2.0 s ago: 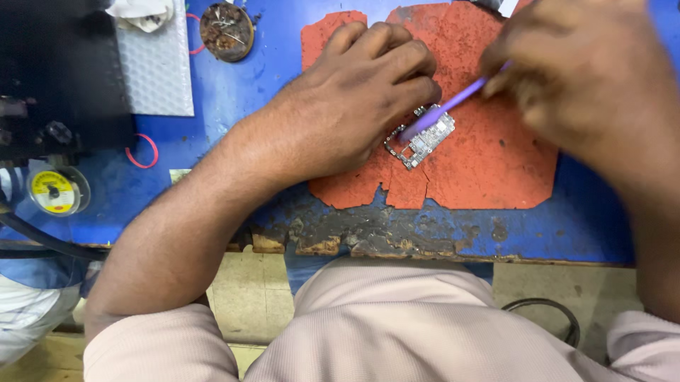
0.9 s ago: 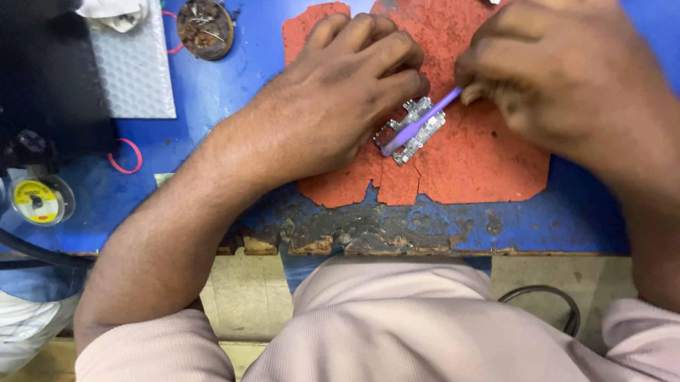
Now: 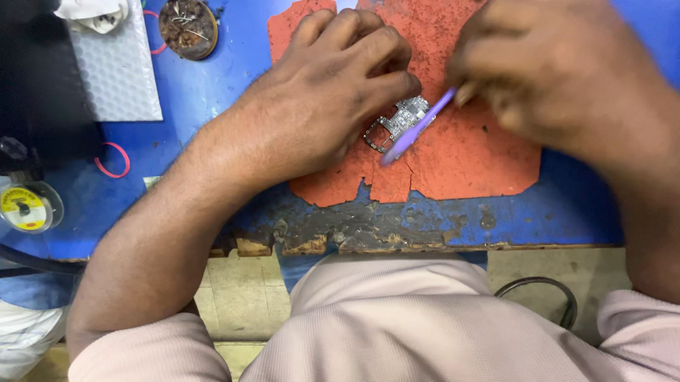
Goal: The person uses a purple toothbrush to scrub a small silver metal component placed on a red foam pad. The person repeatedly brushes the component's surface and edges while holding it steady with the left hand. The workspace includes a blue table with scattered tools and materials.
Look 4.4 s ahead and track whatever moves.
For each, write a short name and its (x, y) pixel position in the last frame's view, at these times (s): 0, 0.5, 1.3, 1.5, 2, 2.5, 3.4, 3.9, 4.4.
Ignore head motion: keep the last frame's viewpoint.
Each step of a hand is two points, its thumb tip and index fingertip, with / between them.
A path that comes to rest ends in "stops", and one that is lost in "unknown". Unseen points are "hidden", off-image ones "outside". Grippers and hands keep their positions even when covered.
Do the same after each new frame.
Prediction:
purple toothbrush: (427, 120) (452, 101) (454, 70) (438, 82) (433, 85) (416, 103) (444, 79) (417, 109) (461, 75)
right hand: (492, 90)/(470, 83) (492, 56)/(480, 53) (500, 36)/(490, 33) (497, 55)/(483, 52) (487, 55)/(474, 52) (486, 75)/(468, 71) (501, 48)/(487, 41) (490, 82)/(464, 75) (492, 32)/(481, 42)

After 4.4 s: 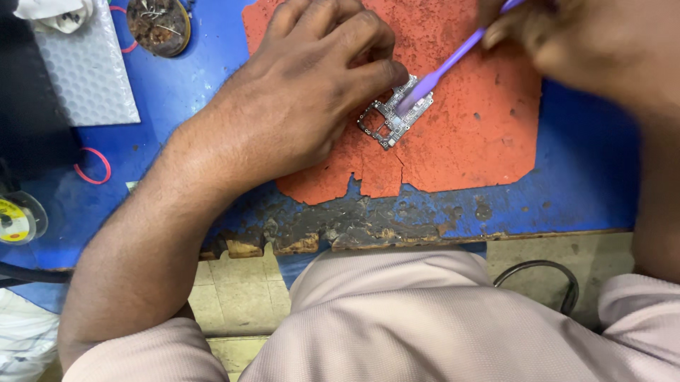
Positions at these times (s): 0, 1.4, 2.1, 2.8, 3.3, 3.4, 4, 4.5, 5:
purple toothbrush: (453, 60) (463, 66) (452, 60) (453, 52) (414, 89) (429, 76) (417, 93) (451, 61) (431, 86)
right hand: (483, 13)/(472, 24) (493, 17)/(476, 23) (478, 27)/(474, 27) (483, 40)/(468, 31) (469, 50)/(462, 49) (472, 45)/(470, 36) (477, 57)/(463, 50) (502, 28)/(487, 29) (488, 48)/(475, 46)

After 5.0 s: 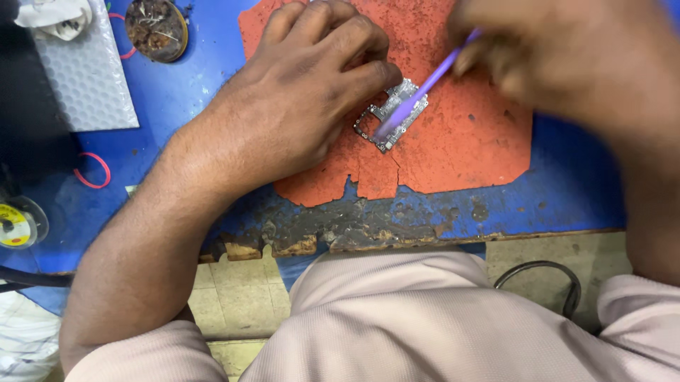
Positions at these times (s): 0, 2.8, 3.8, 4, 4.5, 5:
purple toothbrush: (427, 85) (416, 89) (461, 37) (470, 26) (445, 57) (433, 66)
small silver circuit board: (392, 115) (402, 107) (434, 75) (430, 68) (407, 85) (404, 89)
left hand: (354, 110)/(388, 81) (351, 112)/(376, 81) (402, 98)/(424, 21) (411, 102)/(403, 39) (388, 145)/(369, 78) (384, 142)/(404, 49)

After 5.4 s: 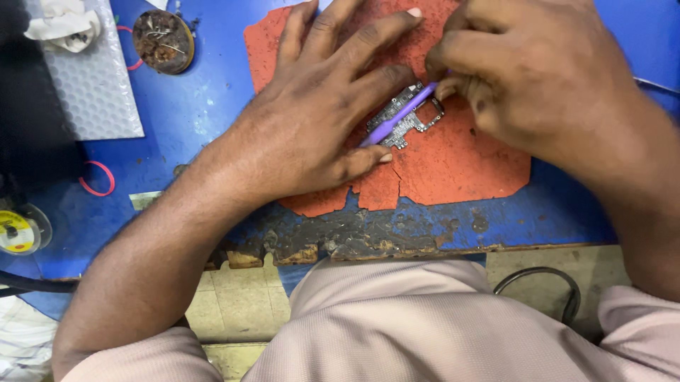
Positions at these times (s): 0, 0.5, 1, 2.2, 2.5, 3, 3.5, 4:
purple toothbrush: (406, 110) (441, 67) (409, 95) (417, 96) (405, 106) (440, 80) (404, 107) (439, 88)
right hand: (473, 71)/(456, 65) (486, 44)/(479, 43) (476, 54)/(470, 56) (475, 61)/(470, 62) (477, 72)/(473, 70) (478, 53)/(469, 49) (465, 59)/(463, 68) (477, 58)/(473, 58)

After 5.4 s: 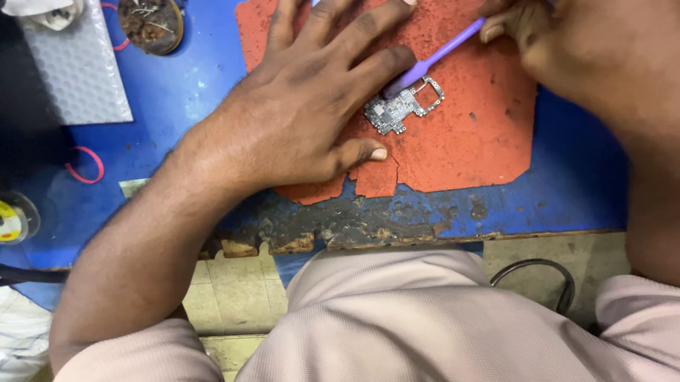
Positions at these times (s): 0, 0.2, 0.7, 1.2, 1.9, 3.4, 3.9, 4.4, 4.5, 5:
purple toothbrush: (442, 52) (400, 92) (437, 75) (420, 100) (420, 90) (441, 69) (409, 95) (435, 61) (408, 76) (406, 85)
left hand: (376, 164)/(406, 58) (378, 163)/(407, 57) (377, 161)/(405, 61) (405, 169)/(410, 65) (400, 156)/(402, 70) (396, 157)/(399, 70) (394, 155)/(401, 69) (398, 154)/(395, 61) stops
right hand: (467, 46)/(460, 43) (468, 56)/(462, 53) (485, 43)/(468, 48) (484, 61)/(473, 57) (468, 62)/(467, 61) (493, 46)/(486, 39) (478, 58)/(467, 55) (488, 27)/(472, 29) (474, 41)/(463, 45) (481, 44)/(462, 49)

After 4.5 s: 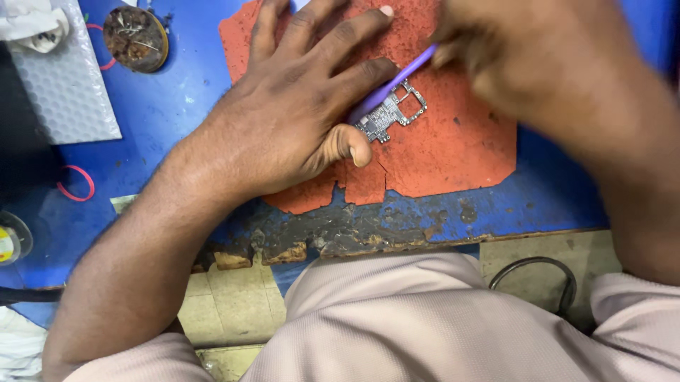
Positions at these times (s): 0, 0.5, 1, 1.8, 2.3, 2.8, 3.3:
purple toothbrush: (401, 77) (399, 86) (441, 51) (411, 74) (396, 94) (442, 55) (407, 78)
left hand: (388, 157)/(391, 63) (386, 156)/(389, 66) (393, 155)/(388, 64) (391, 165)/(391, 59) (371, 162)/(397, 60) stops
right hand: (465, 41)/(454, 45) (472, 43)/(454, 49) (476, 28)/(457, 35) (477, 33)/(456, 30) (475, 48)/(467, 57) (472, 40)/(460, 38) (479, 34)/(465, 42)

